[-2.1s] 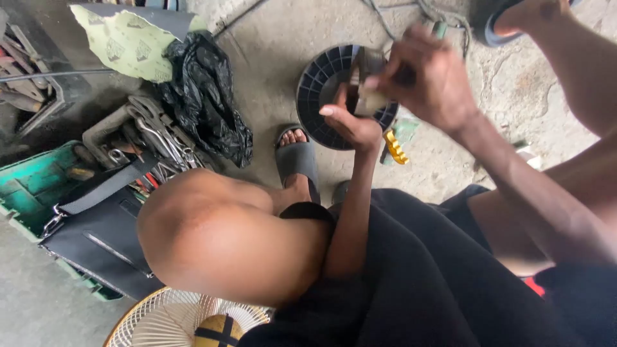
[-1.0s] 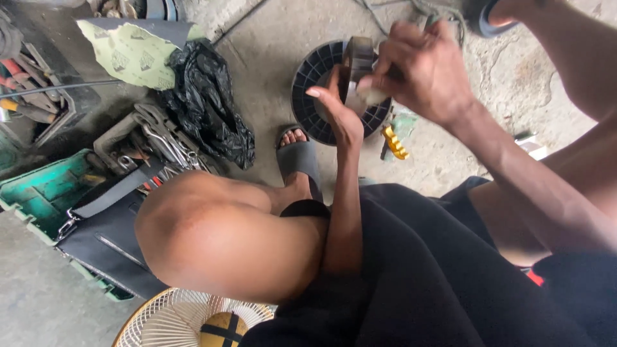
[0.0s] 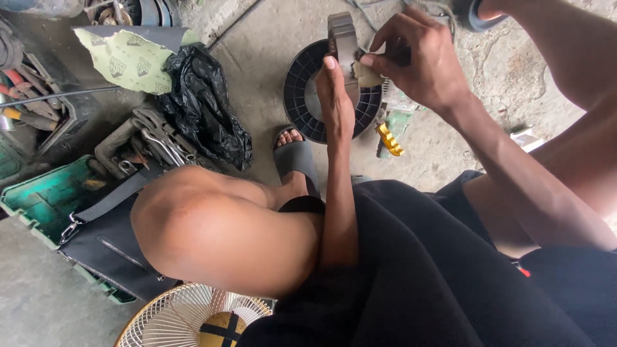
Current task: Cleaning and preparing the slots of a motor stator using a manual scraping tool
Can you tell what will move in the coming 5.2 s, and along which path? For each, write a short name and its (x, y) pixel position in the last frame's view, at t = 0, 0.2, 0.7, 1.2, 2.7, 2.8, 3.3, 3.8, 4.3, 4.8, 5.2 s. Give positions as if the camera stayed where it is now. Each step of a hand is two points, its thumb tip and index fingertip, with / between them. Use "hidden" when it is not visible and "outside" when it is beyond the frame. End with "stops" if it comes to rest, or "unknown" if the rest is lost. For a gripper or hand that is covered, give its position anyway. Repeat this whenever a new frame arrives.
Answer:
small piece of sandpaper: (367, 73) (359, 85) (347, 78) (359, 46) (377, 41) (375, 41) (366, 49) stops
left hand: (329, 62)/(347, 80) (324, 65)/(350, 70) (312, 74)/(339, 61) (330, 60)/(368, 75) (343, 71)/(349, 52) (341, 68)/(350, 52) (346, 76)/(344, 59) (354, 81)/(346, 58) (359, 88)/(346, 57) (356, 87)/(344, 51) (360, 80)/(351, 62)
right hand: (365, 61)/(383, 45) (353, 73)/(370, 60) (346, 61)/(370, 60) (358, 28)/(380, 25) (378, 22)/(395, 18) (377, 23)/(392, 20) (366, 34)/(381, 27) (368, 33)/(381, 25) (372, 32)/(384, 25) (372, 31)/(382, 26) (371, 33)/(382, 30)

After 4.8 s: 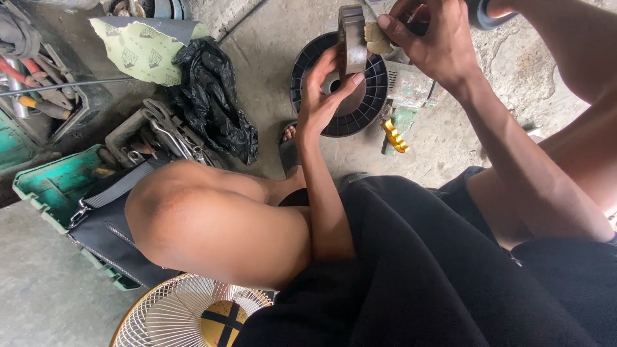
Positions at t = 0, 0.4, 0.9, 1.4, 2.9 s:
ring-shaped metal stator core: (352, 42) (350, 40) (346, 55) (346, 51) (339, 44)
small piece of sandpaper: (378, 39) (377, 39) (379, 40) (382, 39) (391, 46)
left hand: (362, 80)/(352, 45) (367, 74)/(358, 55) (351, 65)/(350, 58) (368, 85)/(355, 49) (359, 82)/(352, 54)
right hand: (380, 24)/(391, 19) (379, 26)/(390, 23) (381, 24)/(390, 23) (385, 22)/(395, 20) (399, 42)/(406, 29)

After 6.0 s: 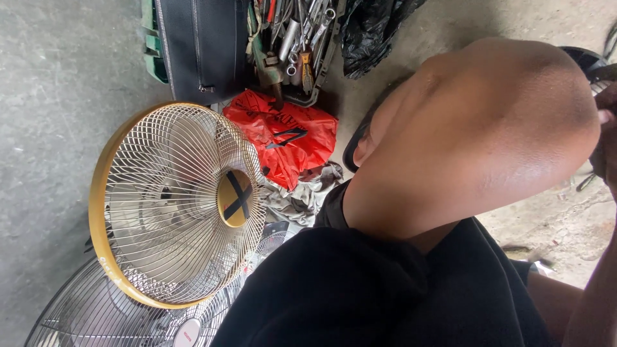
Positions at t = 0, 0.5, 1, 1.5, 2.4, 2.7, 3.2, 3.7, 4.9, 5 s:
ring-shaped metal stator core: hidden outside (611, 75) (590, 92) (564, 113) (545, 101) (568, 89) (550, 84) (585, 105) (595, 97)
small piece of sandpaper: hidden (588, 129) (580, 121) (582, 128) (586, 145) (569, 138) (595, 122) outside hidden hidden

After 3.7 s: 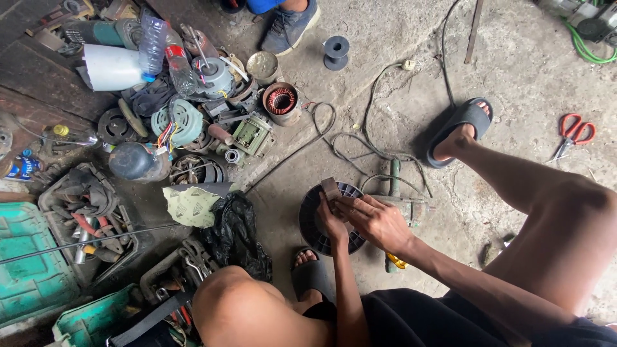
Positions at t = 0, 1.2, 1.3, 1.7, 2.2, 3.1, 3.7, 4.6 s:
small piece of sandpaper: (337, 206) hidden hidden hidden (338, 189) hidden hidden (331, 183)
left hand: (324, 203)/(334, 197) (345, 198)/(343, 194) (343, 196)/(348, 197) (338, 197)/(343, 192) (337, 200)/(343, 196) (328, 194)/(345, 193) (328, 195)/(349, 200) (340, 196)/(333, 193)
right hand: (347, 214)/(343, 212) (357, 207)/(336, 195) (358, 205)/(338, 195) (340, 193)/(335, 189) (338, 198)/(335, 199) (339, 196)/(327, 191) (342, 200)/(333, 192) (341, 197)/(329, 188)

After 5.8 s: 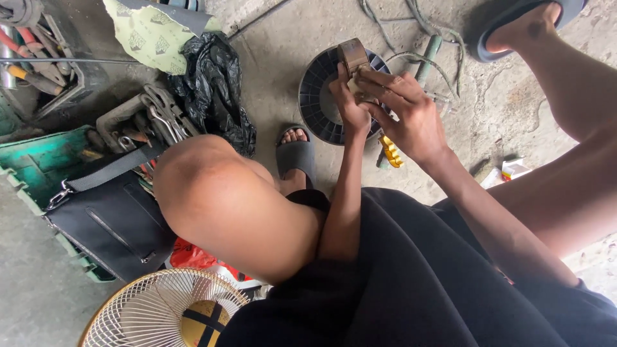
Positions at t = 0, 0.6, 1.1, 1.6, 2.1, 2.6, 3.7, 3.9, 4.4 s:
left hand: (365, 91)/(343, 64) (356, 76)/(350, 63) (358, 69)/(367, 66) (353, 73)/(367, 66) (363, 78)/(344, 63) (368, 81)/(349, 63) (351, 71)/(366, 58) (356, 77)/(371, 72) (366, 87)/(348, 68)
right hand: (367, 103)/(362, 85) (382, 98)/(362, 77) (381, 97)/(358, 70) (359, 87)/(360, 71) (368, 86)/(365, 64) (371, 83)/(362, 64) (355, 71)/(351, 56) (352, 58)/(354, 57) (369, 53)/(371, 55)

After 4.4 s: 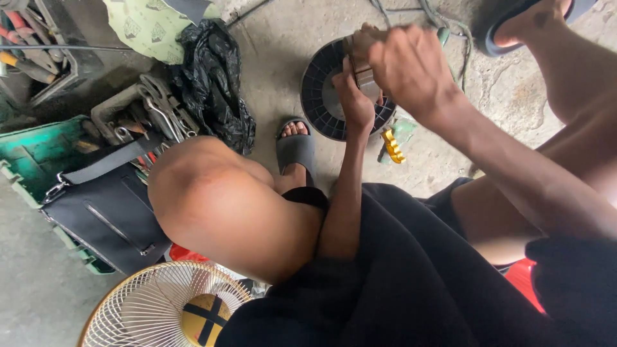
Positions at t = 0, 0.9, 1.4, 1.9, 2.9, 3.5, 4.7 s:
ring-shaped metal stator core: (360, 66) (355, 57) (359, 48) (360, 49) (362, 65) (365, 66) (368, 67)
small piece of sandpaper: hidden hidden hidden hidden (376, 56) (380, 50) (371, 85)
left hand: (368, 79)/(350, 59) (368, 76)/(350, 60) (366, 68)/(351, 54) (370, 66)/(359, 60) (369, 76)/(351, 57) (368, 76)/(352, 58) (373, 80)/(355, 61)
right hand: (373, 44)/(376, 46) (381, 84)/(364, 51) (386, 89)/(363, 60) (390, 89)/(369, 60) (384, 71)/(384, 63) (387, 55)/(401, 25) (373, 69)/(392, 69)

